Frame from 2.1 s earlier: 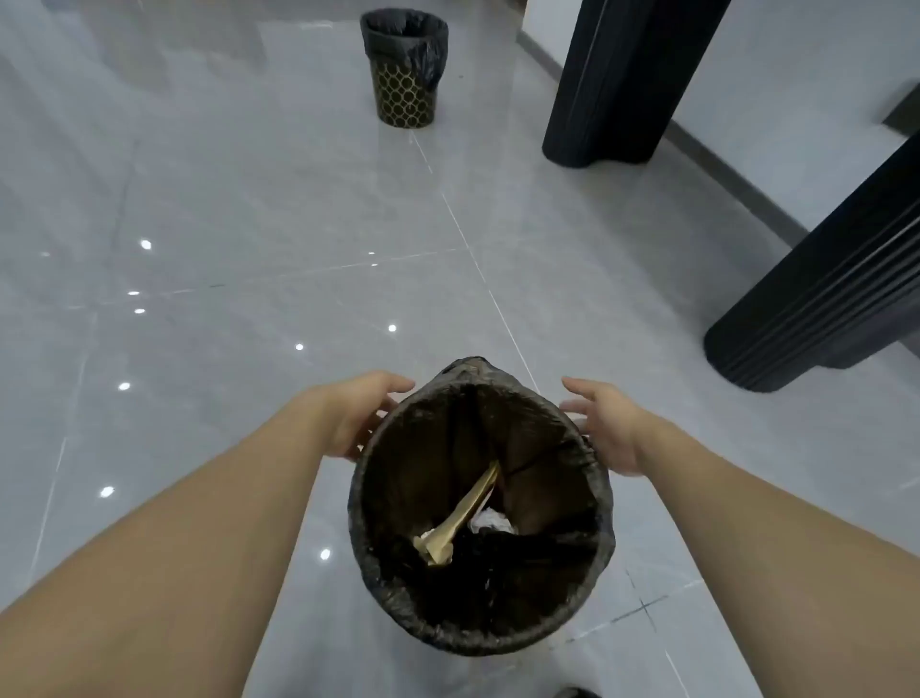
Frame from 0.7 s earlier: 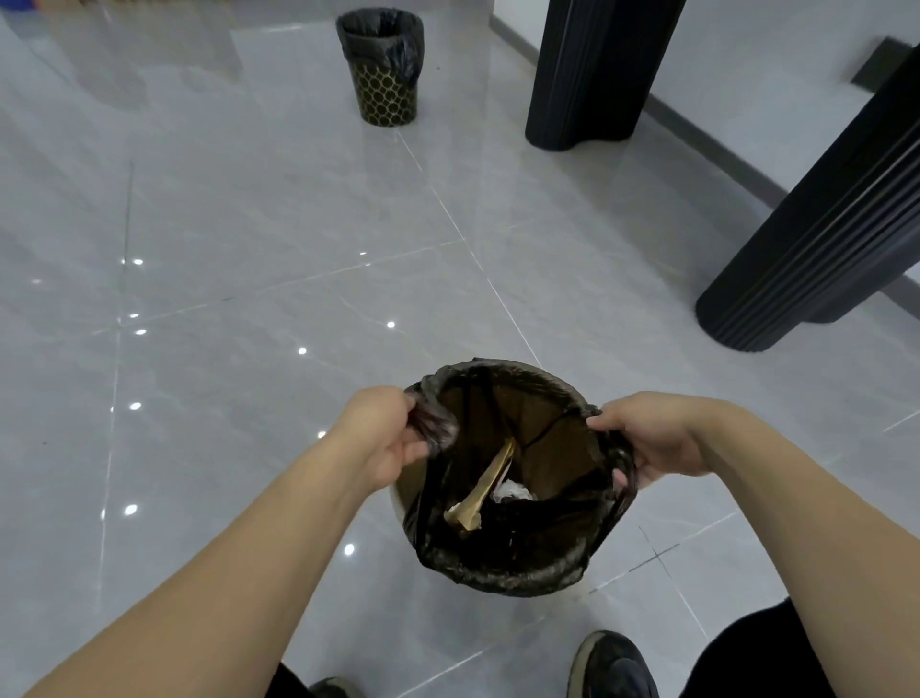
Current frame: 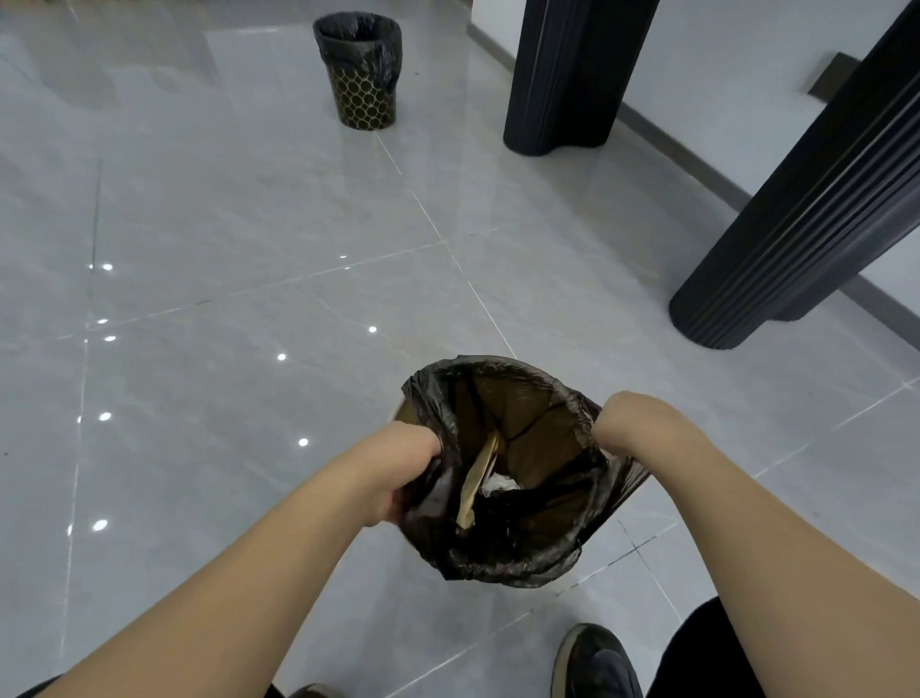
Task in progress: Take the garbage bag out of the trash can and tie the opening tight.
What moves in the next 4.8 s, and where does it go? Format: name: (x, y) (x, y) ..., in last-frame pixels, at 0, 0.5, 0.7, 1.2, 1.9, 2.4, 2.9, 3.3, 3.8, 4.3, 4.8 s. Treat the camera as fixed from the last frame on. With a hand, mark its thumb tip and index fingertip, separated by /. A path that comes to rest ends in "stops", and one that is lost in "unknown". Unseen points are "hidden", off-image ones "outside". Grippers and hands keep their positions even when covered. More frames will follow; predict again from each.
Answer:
black plastic garbage bag: (509, 475) (523, 450) (516, 431) (426, 287) (268, 262) (166, 238) (280, 370) (290, 341) (280, 379) (200, 375) (245, 453)
left hand: (430, 459)/(449, 473) (436, 354)/(445, 363) (419, 300)/(431, 301) (240, 24)/(248, 38) outside (10, 276)/(35, 248) (250, 396)/(190, 337) (247, 380)/(234, 357) (234, 433)/(238, 429) (89, 367)/(92, 369) (170, 488)/(175, 506)
right hand: (619, 436)/(618, 443) (590, 366)/(595, 386) (565, 308)/(568, 325) (487, 45)/(479, 84) (262, 77)/(267, 69) (294, 216)/(281, 220) (358, 307)/(338, 314) (337, 295)/(353, 282) (329, 346)/(323, 339) (254, 265)/(264, 274) (311, 429)/(353, 424)

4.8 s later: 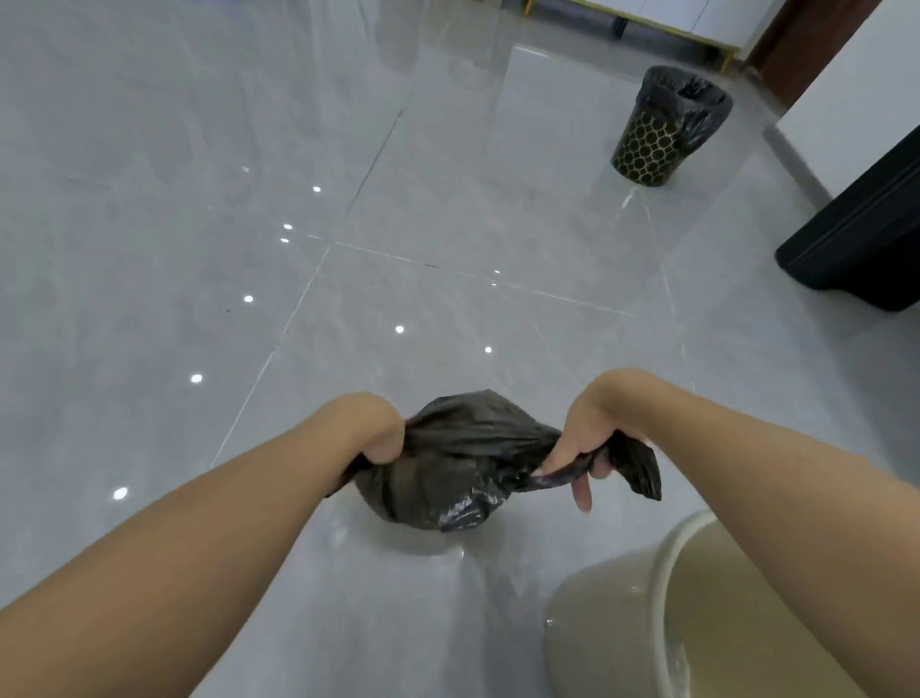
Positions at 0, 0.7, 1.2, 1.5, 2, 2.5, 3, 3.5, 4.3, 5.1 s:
black plastic garbage bag: (457, 461) (451, 424) (476, 433) (455, 438) (464, 438) (459, 456) (449, 469) (463, 475) (480, 458) (498, 472)
left hand: (375, 451)/(366, 472) (361, 472)/(370, 479) (424, 488)/(421, 483) (400, 478)/(380, 491) (424, 421)/(417, 437) (424, 397)/(417, 416) (443, 391)/(454, 400) (447, 394)/(458, 407) (457, 403)/(471, 415) (474, 436)/(478, 431)
right hand: (541, 480)/(598, 509) (513, 351)/(515, 367) (523, 355)/(524, 367) (472, 428)/(467, 431) (485, 436)/(457, 420) (464, 440)/(447, 454) (494, 474)/(461, 475) (491, 470)/(504, 467) (536, 431)/(530, 417) (511, 428)/(514, 439)

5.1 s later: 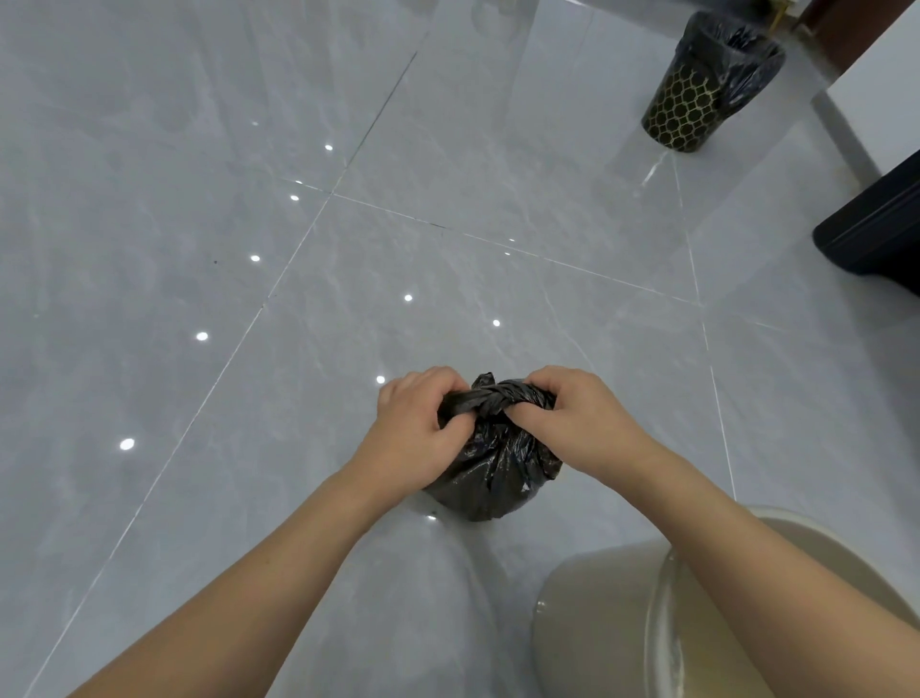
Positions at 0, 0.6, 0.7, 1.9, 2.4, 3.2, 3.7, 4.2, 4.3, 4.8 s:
black plastic garbage bag: (492, 450) (483, 462) (485, 455) (464, 454) (469, 453) (496, 447) (495, 450) (508, 414) (498, 414) (469, 457)
left hand: (468, 409)/(472, 404) (446, 414)/(447, 386) (450, 420)/(443, 386) (389, 357)/(381, 375) (410, 416)/(386, 441) (432, 440)/(430, 439) (488, 404)/(455, 415) (473, 429)/(475, 412) (465, 435)/(461, 433) (429, 378)/(435, 390)
right hand: (509, 403)/(512, 415) (515, 413)/(492, 417) (527, 401)/(507, 407) (494, 404)/(544, 439) (511, 420)/(560, 450) (537, 412)/(561, 439) (551, 397)/(577, 422) (531, 350)/(507, 351) (522, 362)/(498, 366) (462, 423)/(474, 439)

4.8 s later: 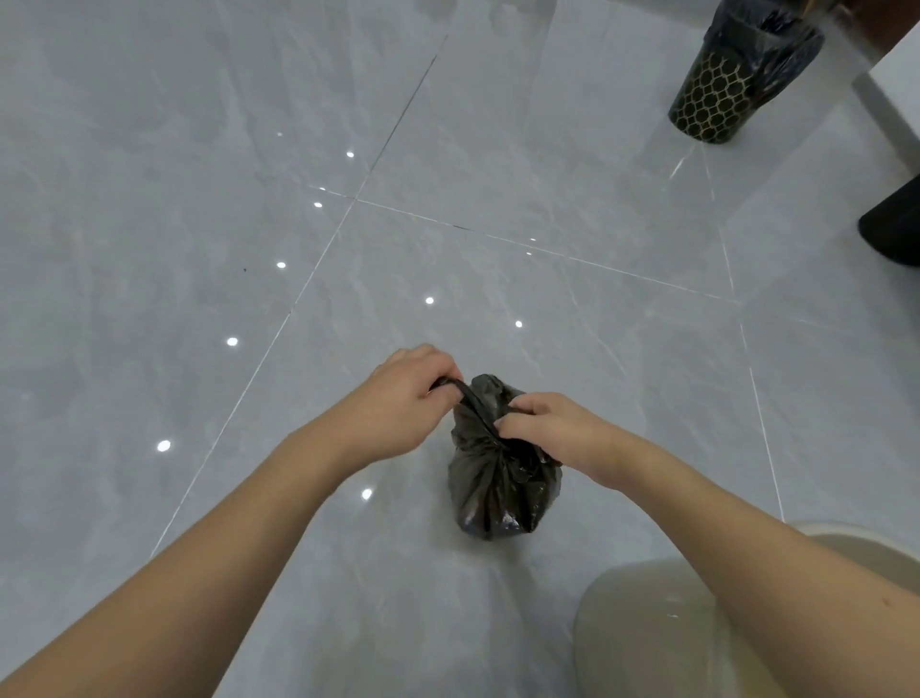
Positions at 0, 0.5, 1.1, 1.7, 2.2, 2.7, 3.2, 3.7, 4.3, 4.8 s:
black plastic garbage bag: (500, 463) (496, 445) (485, 383) (494, 439) (499, 468) (496, 443) (509, 452) (496, 455) (484, 466) (486, 474)
left hand: (458, 383)/(465, 395) (460, 368)/(468, 387) (447, 353)/(463, 362) (478, 409)/(463, 379) (455, 416)/(470, 410) (450, 426)/(460, 404) (496, 430)/(500, 415) (476, 393)/(487, 398) (460, 423)/(469, 420) (451, 413)/(468, 419)
right hand: (493, 429)/(504, 445) (497, 430)/(519, 443) (515, 400)/(497, 394) (515, 393)/(511, 394) (522, 416)/(526, 439) (531, 402)/(517, 394) (537, 414)/(517, 402) (525, 404)/(510, 408) (524, 415)/(513, 427) (513, 401)/(511, 418)

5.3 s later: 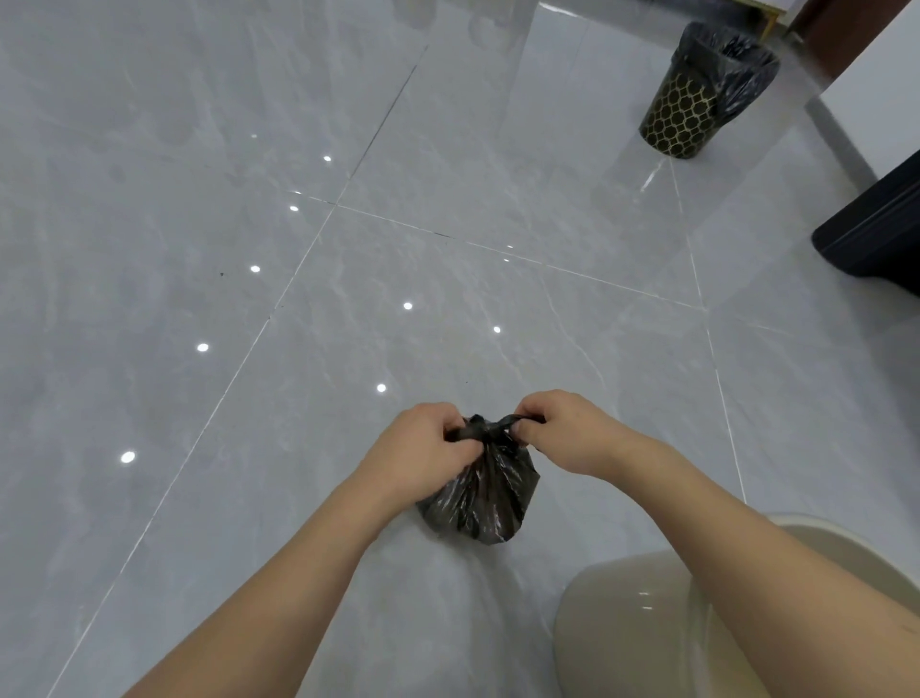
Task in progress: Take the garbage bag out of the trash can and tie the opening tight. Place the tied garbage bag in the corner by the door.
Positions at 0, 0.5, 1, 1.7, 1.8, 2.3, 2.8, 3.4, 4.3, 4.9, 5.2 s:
black plastic garbage bag: (486, 481) (465, 443) (450, 444) (454, 448) (451, 444) (479, 416) (530, 400) hidden hidden hidden outside
left hand: (482, 443)/(460, 446) (429, 409)/(436, 424) (399, 418)/(388, 437) (418, 418)/(424, 428) (420, 413)/(431, 427) (444, 360)/(460, 364) (512, 327)/(523, 340) unknown
right hand: (516, 421)/(516, 436) (516, 414)/(513, 438) (515, 425)/(520, 443) (510, 406)/(501, 423) (515, 400)/(501, 414) (548, 373)/(534, 386) (619, 364)/(600, 369) unknown

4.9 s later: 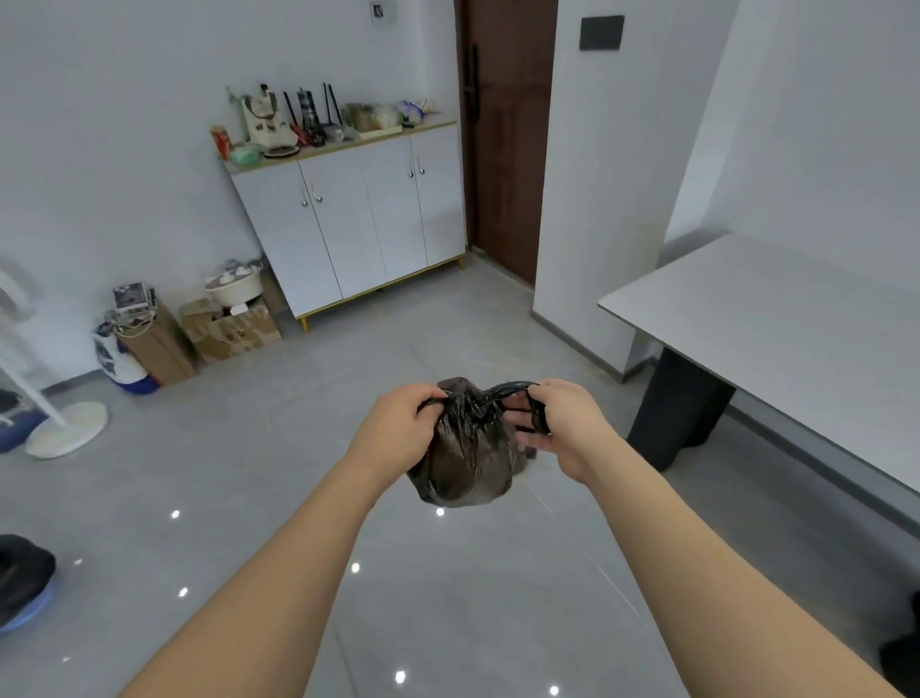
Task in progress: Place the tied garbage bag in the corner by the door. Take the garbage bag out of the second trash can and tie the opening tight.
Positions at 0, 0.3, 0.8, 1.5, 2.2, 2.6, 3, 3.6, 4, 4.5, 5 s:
black plastic garbage bag: (467, 446) (393, 332) (451, 231) (506, 235) (534, 314) stops
left hand: (436, 399)/(450, 395) (374, 289)/(386, 291) (440, 212)/(449, 215) (503, 229)/(508, 233) (529, 310)/(533, 313) (529, 287)/(531, 290) (528, 188)/(531, 188) (502, 132)/(505, 128) (499, 135)/(503, 131) (495, 135)/(498, 133) (465, 135)/(465, 134)
right hand: (532, 393)/(519, 395) (438, 289)/(429, 290) (477, 215)/(471, 214) (523, 234)/(517, 231) (544, 313)/(542, 315) (543, 288)/(549, 290) (535, 196)/(544, 196) (521, 144)/(531, 140) (521, 143)/(530, 140) (518, 144)/(527, 141) (491, 143)/(498, 140)

